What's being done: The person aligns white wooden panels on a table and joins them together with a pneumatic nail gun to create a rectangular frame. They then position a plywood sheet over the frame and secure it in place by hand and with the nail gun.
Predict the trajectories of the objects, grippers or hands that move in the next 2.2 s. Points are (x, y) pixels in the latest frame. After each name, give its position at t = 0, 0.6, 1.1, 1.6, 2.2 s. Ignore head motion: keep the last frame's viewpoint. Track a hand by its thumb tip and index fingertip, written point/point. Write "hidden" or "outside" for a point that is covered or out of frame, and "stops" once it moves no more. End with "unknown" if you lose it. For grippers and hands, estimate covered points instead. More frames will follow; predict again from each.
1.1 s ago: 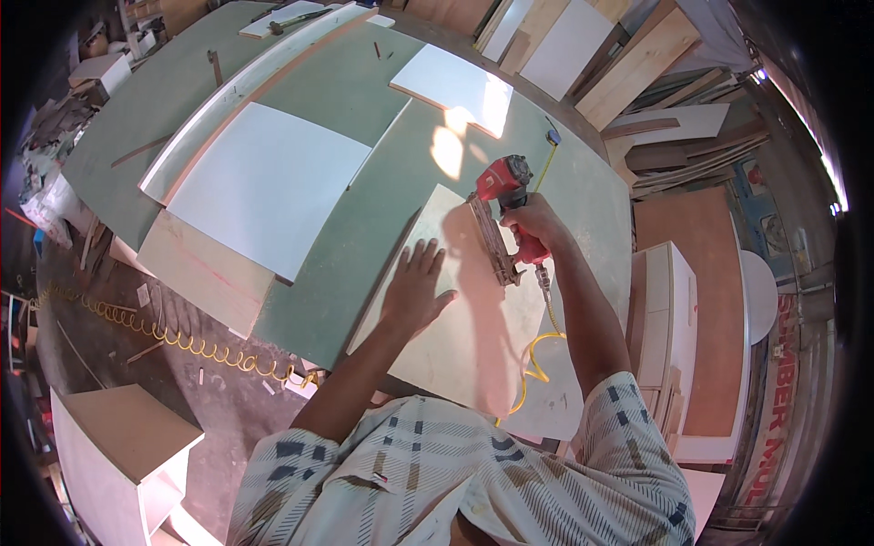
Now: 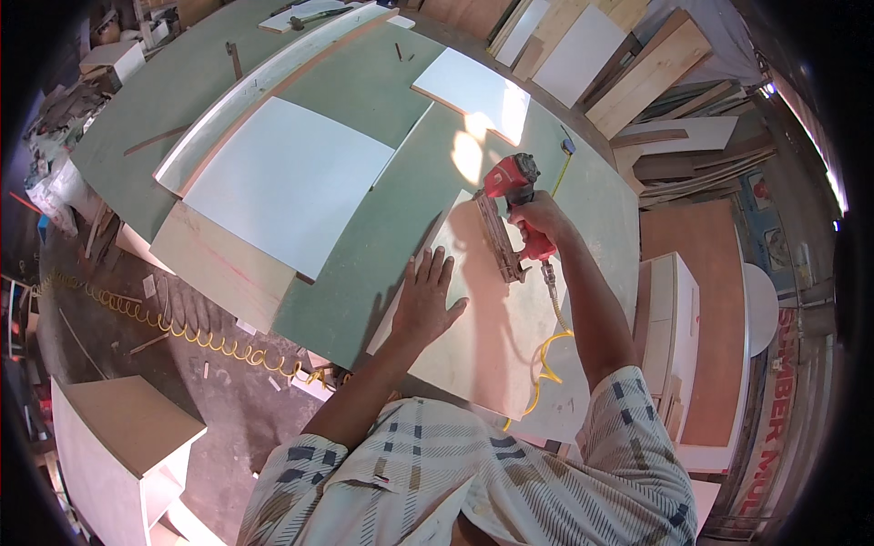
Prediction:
red pneumatic nail gun: (513, 209) (504, 198) (517, 243) (524, 247) (263, 335)
left hand: (463, 297)/(446, 254) (439, 324)/(420, 289) (333, 463)/(315, 463) (358, 501)/(357, 503) (156, 484)/(154, 485)
right hand: (511, 214)/(515, 216) (503, 202)/(505, 198) (512, 246)/(513, 240) (506, 245)/(509, 238) (252, 339)/(258, 323)

